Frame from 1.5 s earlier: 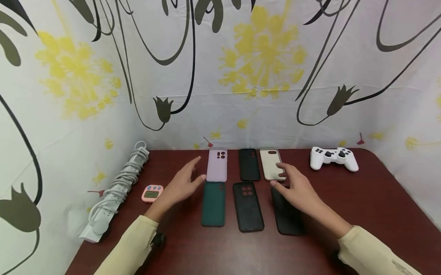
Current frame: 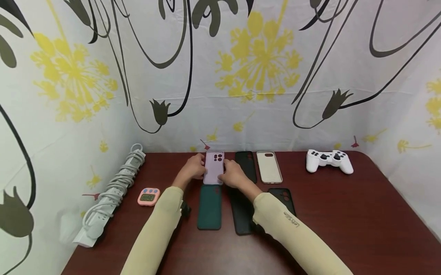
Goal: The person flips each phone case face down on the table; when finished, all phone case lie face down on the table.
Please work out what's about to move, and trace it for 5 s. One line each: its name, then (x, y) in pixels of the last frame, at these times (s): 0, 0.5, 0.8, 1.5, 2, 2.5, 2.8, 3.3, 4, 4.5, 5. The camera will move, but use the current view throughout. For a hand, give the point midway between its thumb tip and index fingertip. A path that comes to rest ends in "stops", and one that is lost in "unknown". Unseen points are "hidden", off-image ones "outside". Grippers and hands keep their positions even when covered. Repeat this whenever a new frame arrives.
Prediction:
left hand: (209, 164) (209, 164) (209, 162) (213, 154) (221, 155) (224, 157) (221, 163) (222, 162) (215, 161) (212, 162) (210, 162)
right hand: (225, 170) (227, 174) (226, 174) (223, 169) (222, 160) (226, 156) (225, 156) (228, 157) (227, 156) (226, 161) (226, 166)

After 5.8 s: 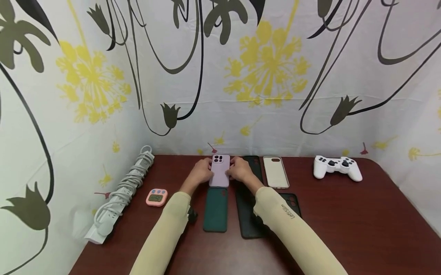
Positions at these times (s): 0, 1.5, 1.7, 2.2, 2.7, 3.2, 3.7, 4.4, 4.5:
left hand: (215, 167) (251, 170) (251, 170) (250, 167) (245, 160) (250, 163) (252, 167) (251, 166) (248, 166)
right hand: (232, 168) (259, 167) (258, 168) (255, 167) (253, 162) (253, 159) (256, 159) stops

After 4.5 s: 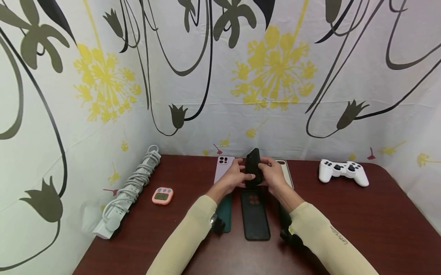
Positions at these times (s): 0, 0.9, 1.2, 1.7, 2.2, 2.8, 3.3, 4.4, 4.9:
left hand: (253, 167) (248, 166) (248, 167) (248, 171) (249, 170) (270, 167) (278, 168) (276, 165) (279, 164)
right hand: (263, 161) (263, 167) (263, 168) (262, 171) (261, 171) (283, 166) (293, 172) (289, 167) (289, 166)

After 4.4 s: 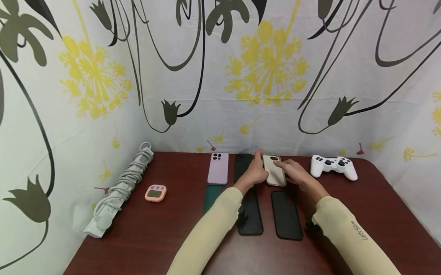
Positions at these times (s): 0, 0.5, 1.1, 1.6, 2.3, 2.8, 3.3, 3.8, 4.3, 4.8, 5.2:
left hand: (269, 161) (273, 160) (282, 160) (281, 162) (278, 163) (279, 165) (272, 161) (272, 165) (270, 165) (269, 168) (272, 174)

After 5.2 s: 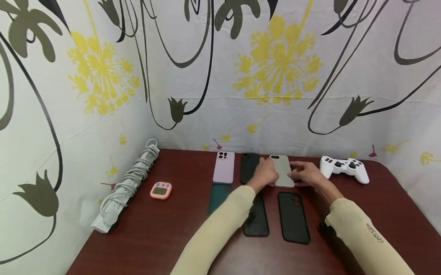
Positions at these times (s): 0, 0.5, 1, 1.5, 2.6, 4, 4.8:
black phone case: (294, 218) (294, 218) (294, 218) (294, 218) (295, 217) (305, 217) (294, 216)
left hand: (279, 175) (278, 166) (288, 175) (290, 199) (295, 209) (310, 211) (299, 204)
right hand: (293, 168) (293, 169) (300, 177) (305, 196) (305, 207) (318, 201) (306, 209)

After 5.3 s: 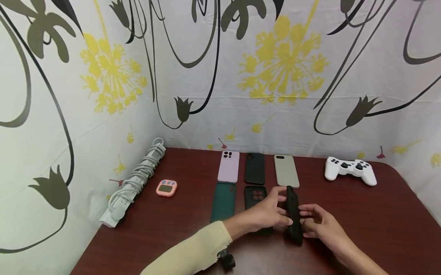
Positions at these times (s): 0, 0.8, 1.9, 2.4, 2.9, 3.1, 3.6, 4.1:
right hand: (304, 213) (303, 209) (306, 205) (308, 202) (307, 206) stops

